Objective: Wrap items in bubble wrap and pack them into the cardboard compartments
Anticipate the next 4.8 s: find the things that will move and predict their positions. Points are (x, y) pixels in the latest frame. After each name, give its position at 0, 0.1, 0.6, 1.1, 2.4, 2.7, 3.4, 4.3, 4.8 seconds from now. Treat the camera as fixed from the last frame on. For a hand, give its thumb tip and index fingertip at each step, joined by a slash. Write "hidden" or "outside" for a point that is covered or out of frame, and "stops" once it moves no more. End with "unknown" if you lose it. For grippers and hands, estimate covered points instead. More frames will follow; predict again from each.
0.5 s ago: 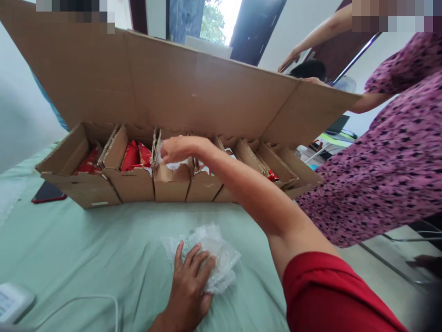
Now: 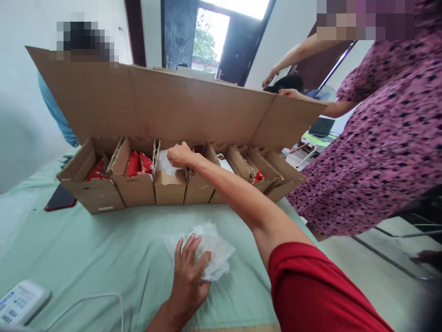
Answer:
crumpled bunch of bubble wrap: (207, 251) (206, 251) (207, 249) (206, 247) (194, 244) (203, 247) (187, 250) (17, 215) (24, 218)
white bubble wrap piece: (168, 162) (170, 154) (212, 238) hidden hidden hidden hidden hidden hidden
small folded bubble wrap piece: hidden hidden hidden hidden hidden (85, 150) (197, 253) (134, 244) (134, 244)
left hand: (202, 269)/(211, 256) (201, 269)/(209, 255) (205, 273)/(211, 255) (208, 273)/(211, 252) (211, 266)/(212, 249) (206, 269)/(208, 250) (180, 269)/(178, 246) (21, 227)/outside unknown
right hand: (177, 157)/(174, 160) (186, 147)/(184, 151) (188, 204)/(185, 209) (142, 172)/(140, 175) unknown

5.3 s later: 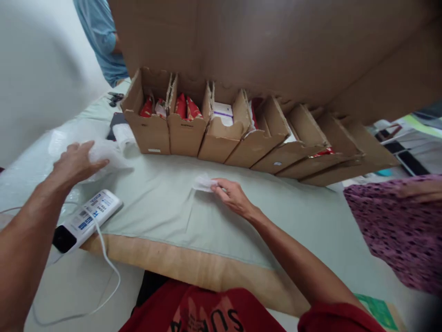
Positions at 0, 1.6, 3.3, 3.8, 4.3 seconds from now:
cardboard compartment with Super Meal carton: (363, 152) (363, 152) (363, 152) (363, 164) outside
left hand: (110, 155)/(89, 145) (216, 226)/(223, 205) unknown
right hand: (211, 189)/(206, 190) (368, 188)/(356, 178) (347, 190)/(357, 184) (364, 177)/(362, 170) outside

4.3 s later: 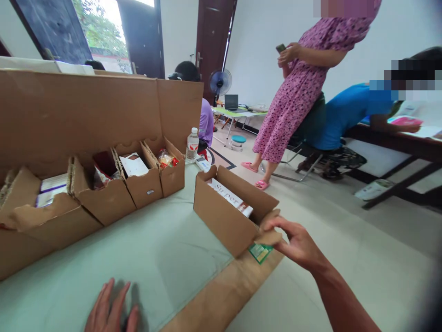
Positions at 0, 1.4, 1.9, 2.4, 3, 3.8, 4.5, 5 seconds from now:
cardboard compartment with Super Meal carton: (231, 210) (126, 212) (124, 213) (128, 210) (115, 213) stops
large bubble wrap sheet: hidden hidden hidden hidden hidden (75, 331) (135, 307) (129, 297)
left hand: (135, 300)/(134, 280) (110, 258)/(87, 243) (119, 255)/(88, 242) unknown
right hand: (263, 234)/(261, 230) (163, 223)/(162, 213) (162, 226)/(160, 217) (164, 228)/(160, 218) outside (82, 307)/(108, 298) (165, 260)/(163, 250) (156, 247)/(158, 254)

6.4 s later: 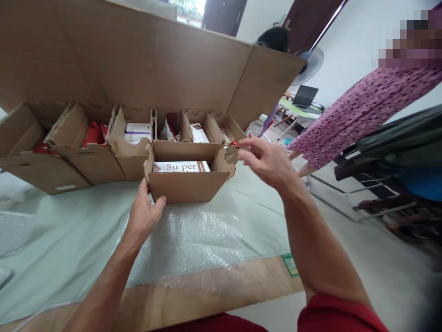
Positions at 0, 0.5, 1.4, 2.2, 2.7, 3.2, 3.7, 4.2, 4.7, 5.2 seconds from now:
cardboard compartment with Super Meal carton: (185, 173) (169, 172) stops
large bubble wrap sheet: (185, 247) (185, 247) (178, 250) (186, 255) (186, 246) (179, 252) (129, 261) (110, 242) (115, 238) (114, 244)
left hand: (164, 195)/(154, 175) (156, 197)/(139, 178) (167, 238)/(161, 217) (132, 277)/(137, 269) (140, 237)/(135, 229) (121, 239)/(117, 229) (109, 283)/(129, 263) (108, 270)/(112, 257) (109, 269)/(97, 249) (114, 294)/(116, 271)
right hand: (232, 157)/(229, 149) (206, 192)/(200, 183) (207, 233)/(205, 215) (249, 260)/(241, 249) (236, 249)/(233, 236) (227, 249)/(232, 254) (157, 311)/(160, 270) (136, 262)/(142, 226) (139, 278)/(127, 263) (137, 272)/(128, 269)

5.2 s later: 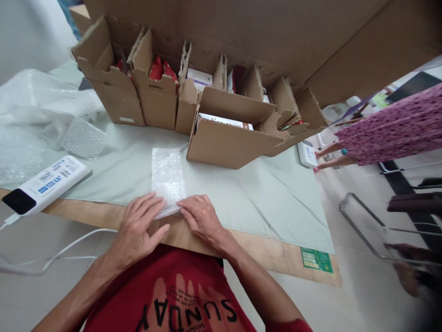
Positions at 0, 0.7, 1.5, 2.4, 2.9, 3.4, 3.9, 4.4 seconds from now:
cardboard compartment with Super Meal carton: (231, 132) (231, 132) (231, 132) (231, 132) (231, 132) (231, 132) (234, 132) (202, 158)
large bubble wrap sheet: (168, 181) (171, 183) (177, 199) (236, 193) (269, 128) (267, 131) (264, 134) (244, 174)
left hand: (164, 217)/(167, 202) (156, 205)/(148, 190) (174, 201)/(168, 194) (214, 206)/(217, 187) (208, 196)/(208, 193) (206, 193)/(206, 192) (215, 151)/(191, 128) (187, 175)/(172, 149)
right hand: (180, 209)/(172, 205) (182, 202)/(173, 197) (187, 209)/(182, 202) (269, 179)/(263, 174) (278, 126)/(276, 127) (263, 131)/(256, 133) (273, 153)/(276, 140) (234, 189)/(241, 174)

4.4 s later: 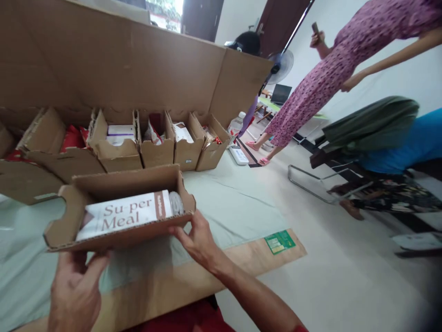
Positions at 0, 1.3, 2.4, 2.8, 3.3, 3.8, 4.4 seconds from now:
cardboard compartment with Super Meal carton: (123, 210) (253, 205) (240, 154) (235, 144) stops
cardboard compartment with red and clear snack bag: (211, 142) (211, 142) (211, 142) (211, 142) (223, 168) (244, 215) (137, 191)
left hand: (114, 233)/(92, 213) (226, 191)/(229, 178) (214, 152)/(217, 149) (221, 170)/(223, 153) (188, 215)/(188, 198) (199, 235)/(194, 206) (112, 234)/(87, 215)
right hand: (172, 221)/(176, 203) (264, 234)/(293, 213) (234, 165)/(259, 154) (243, 165)/(249, 155) (237, 184)/(233, 183) (255, 252)/(259, 242) (165, 215)/(168, 200)

